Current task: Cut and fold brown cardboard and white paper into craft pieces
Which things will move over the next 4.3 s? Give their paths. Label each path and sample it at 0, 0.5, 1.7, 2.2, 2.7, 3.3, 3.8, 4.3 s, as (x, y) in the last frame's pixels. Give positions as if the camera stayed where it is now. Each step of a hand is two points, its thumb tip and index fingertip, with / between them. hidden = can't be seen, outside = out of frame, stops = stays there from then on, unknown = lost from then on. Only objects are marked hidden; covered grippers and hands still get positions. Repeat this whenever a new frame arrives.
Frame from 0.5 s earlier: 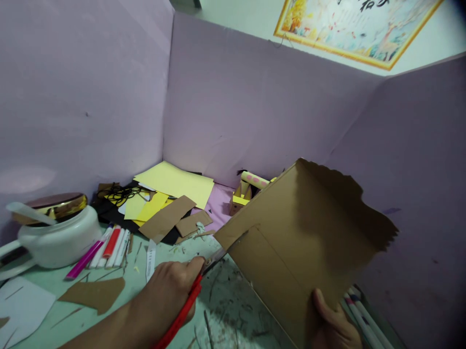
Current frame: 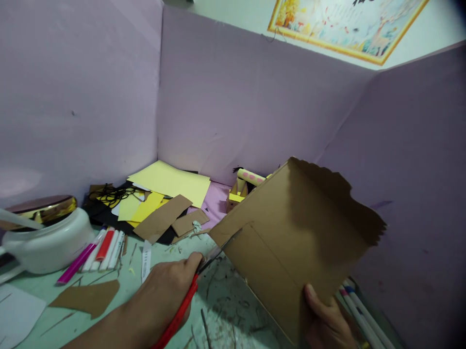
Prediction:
scissors with red and yellow handles: (197, 274) (194, 272) hidden (179, 241) (172, 233) (189, 243) (189, 261) (190, 282)
large brown cardboard sheet: (295, 239) (286, 243) (288, 243) (275, 233) (259, 308) (255, 323) (285, 273) (290, 285)
left hand: (188, 279)/(196, 277) (174, 287)/(194, 273) unknown
right hand: (306, 284)/(304, 271) (298, 289)/(294, 270) (300, 286)/(294, 266) (272, 266)/(265, 251) (310, 271)/(291, 276) (279, 273)/(284, 268) (331, 244)/(325, 238) (330, 248)/(321, 238)

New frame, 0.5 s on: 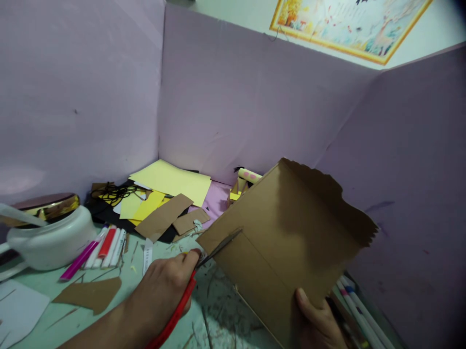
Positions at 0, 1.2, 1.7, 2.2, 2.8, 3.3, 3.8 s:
scissors with red and yellow handles: (195, 270) hidden (181, 239) (173, 231) (190, 242) (190, 259) (191, 280)
large brown cardboard sheet: (287, 242) (288, 243) (276, 232) (260, 306) (255, 321) (285, 272) (290, 284)
right hand: (299, 288)/(294, 269) (300, 285)/(294, 266) (273, 265)/(265, 250) (311, 270)/(291, 275) (280, 271)/(285, 267) (332, 244)/(326, 238) (331, 247)/(321, 238)

